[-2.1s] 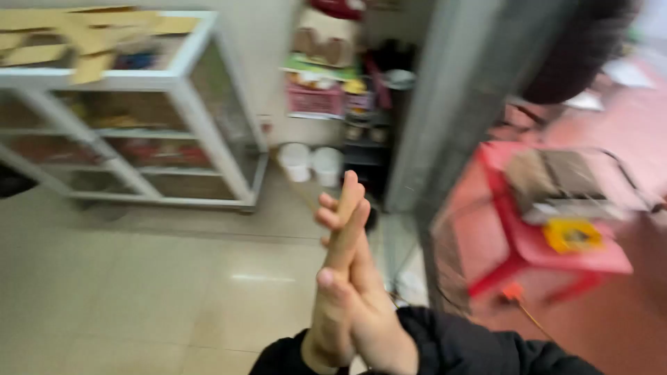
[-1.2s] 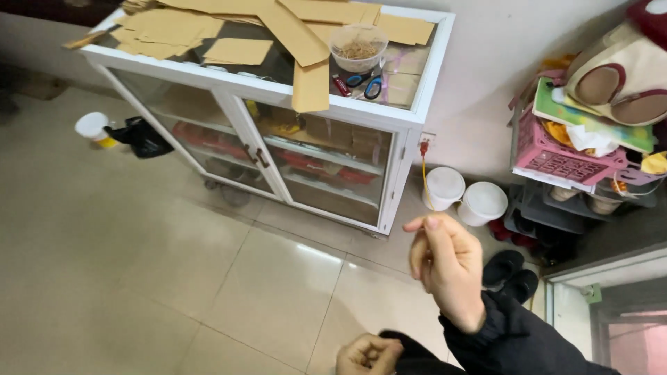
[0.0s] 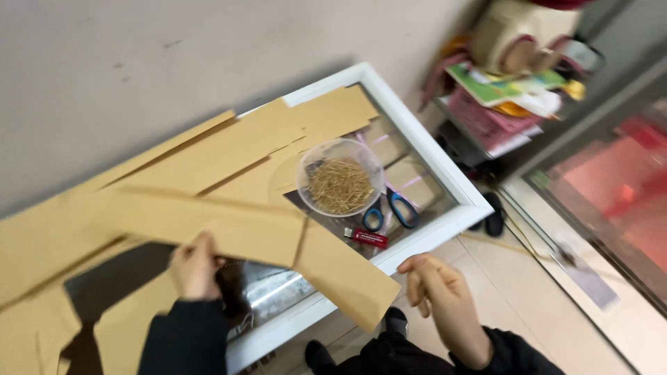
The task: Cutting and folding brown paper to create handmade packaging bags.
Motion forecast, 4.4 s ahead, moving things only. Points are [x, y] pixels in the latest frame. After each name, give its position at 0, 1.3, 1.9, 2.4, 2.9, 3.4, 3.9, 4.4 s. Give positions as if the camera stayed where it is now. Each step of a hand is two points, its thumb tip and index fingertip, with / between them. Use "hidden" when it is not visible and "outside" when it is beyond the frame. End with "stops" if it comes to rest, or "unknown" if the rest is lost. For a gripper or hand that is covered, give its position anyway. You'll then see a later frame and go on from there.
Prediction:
brown paper strip: [214, 224] [508, 278] [498, 319] [499, 330] [498, 344] stops
right hand: [421, 259]/[400, 273] [529, 332]/[522, 336] [523, 343]/[530, 338] [546, 341]/[566, 326] [544, 351]/[567, 337] [548, 356]/[569, 343] [544, 355]/[565, 342] [542, 351]/[562, 337]

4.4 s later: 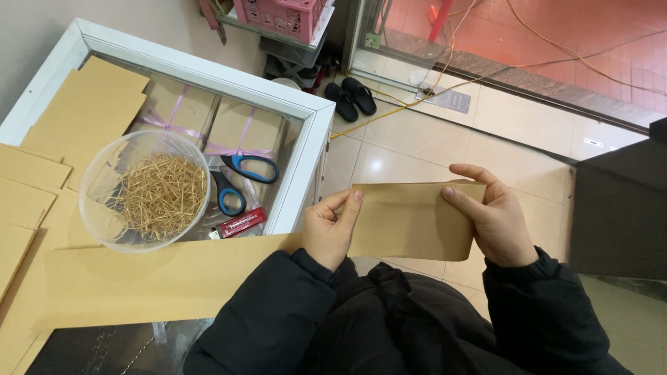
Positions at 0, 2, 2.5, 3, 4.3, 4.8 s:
brown paper strip: [414, 221] hidden hidden [415, 202] [382, 192] [401, 200]
right hand: [447, 194]/[453, 170] [467, 191]/[437, 183] [544, 180]/[512, 171] [487, 168]/[471, 166] [408, 180]/[407, 185] [466, 160]/[466, 158]

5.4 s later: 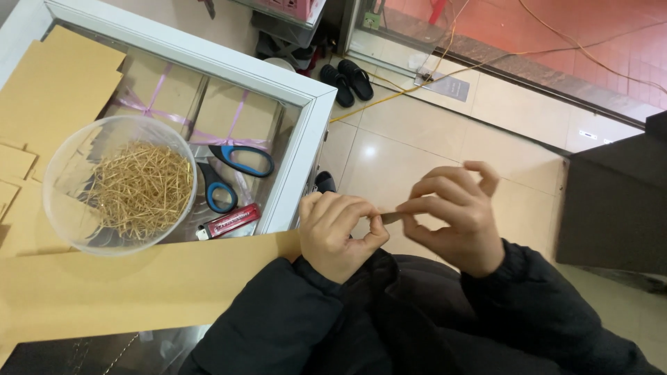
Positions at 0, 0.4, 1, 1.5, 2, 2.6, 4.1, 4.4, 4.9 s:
brown paper strip: [390, 218] [513, 155] [275, 160] [2, 254] outside outside outside outside outside
black and blue scissors: [217, 167] [217, 167] [222, 167] [226, 168] [240, 132] [128, 227] stops
left hand: [372, 212]/[377, 215] [381, 225]/[385, 231] [333, 213]/[342, 167] [84, 215]/[96, 195] [19, 179]/[33, 161] outside/[39, 132] outside/[74, 139] outside/[64, 137] outside/[50, 141]
right hand: [403, 206]/[404, 216] [565, 171]/[506, 146] [378, 150]/[369, 136] [229, 177]/[225, 162] [250, 157]/[255, 146] [127, 291]/[119, 208] [133, 295]/[134, 212] [134, 296]/[125, 210] [134, 292]/[127, 210]

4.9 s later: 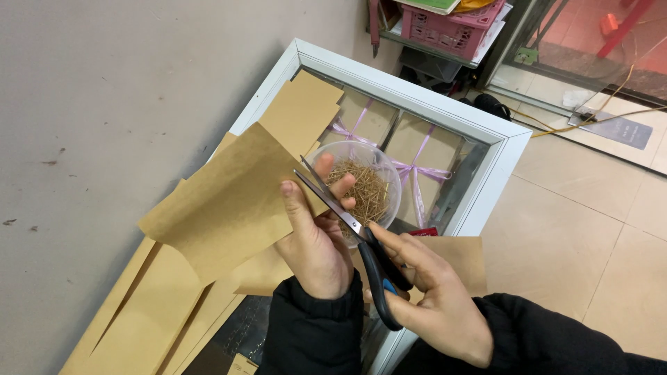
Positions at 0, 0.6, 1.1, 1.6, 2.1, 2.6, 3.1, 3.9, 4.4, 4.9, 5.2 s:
brown paper strip: [233, 203] [235, 202] [231, 204] [229, 206] [229, 208] [231, 208] [230, 209] [230, 209] [242, 210] [251, 215] [252, 215]
left hand: [286, 184]/[325, 165] [287, 185]/[330, 162] [285, 185]/[328, 163] [286, 187]/[332, 162] [285, 190]/[331, 166] [285, 190]/[327, 161] [282, 191]/[324, 162] [279, 189]/[318, 162] [295, 194]/[331, 162] [300, 198]/[335, 167] [301, 199]/[333, 169]

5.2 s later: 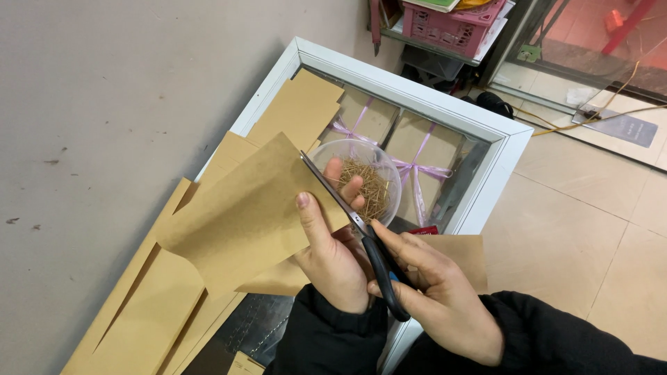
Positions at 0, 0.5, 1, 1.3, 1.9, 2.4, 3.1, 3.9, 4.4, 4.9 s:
brown paper strip: [251, 214] [264, 230] [265, 242] [267, 250] [277, 252] [255, 245] [218, 307] outside stops
brown paper strip: [459, 256] [459, 256] [459, 256] [459, 256] [459, 256] [459, 256] [459, 256] [305, 343] outside outside
black and blue scissors: [367, 231] [368, 235] [359, 239] [353, 240] [353, 240] [369, 237] [426, 160] [409, 186] stops
left hand: [300, 197]/[332, 167] [315, 211]/[328, 184] [310, 219]/[312, 196] [308, 226]/[328, 201] [317, 229]/[332, 208] [309, 220]/[302, 205] [262, 279]/[266, 263] [352, 358]/[355, 345] [313, 300]/[383, 298] [396, 329]/[398, 287]
right hand: [371, 287]/[368, 222] [372, 290]/[371, 221] [369, 292]/[363, 230] [362, 292]/[357, 236] [361, 287]/[358, 234] [375, 270]/[362, 230] [445, 186]/[445, 145] [381, 302]/[357, 285] [388, 364]/outside outside

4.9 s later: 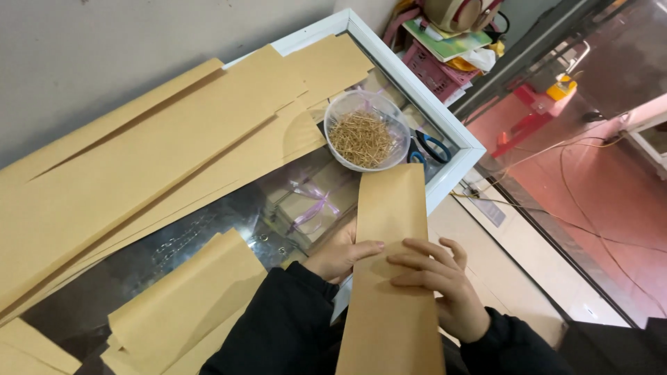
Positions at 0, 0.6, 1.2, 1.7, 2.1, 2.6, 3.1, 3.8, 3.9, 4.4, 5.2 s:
brown paper strip: [392, 276] [397, 232] [407, 253] [411, 253] [413, 251] [411, 253] [412, 254] [414, 249] [417, 249] stops
left hand: [383, 246]/[385, 220] [379, 260]/[392, 253] [371, 222]/[369, 218] [373, 222]/[370, 227] [374, 219]/[372, 227] [375, 220]/[371, 227] [377, 220]/[374, 228] [364, 213]/[363, 224] [365, 215]/[363, 226] stops
right hand: [406, 290]/[395, 285] [427, 266]/[444, 269] [439, 259]/[455, 232] [437, 256]/[445, 238] [431, 257]/[440, 240] [425, 262]/[432, 246] [427, 264]/[432, 247] [440, 250]/[435, 248] [445, 246]/[438, 244] [454, 242]/[445, 244] [452, 245]/[443, 246]

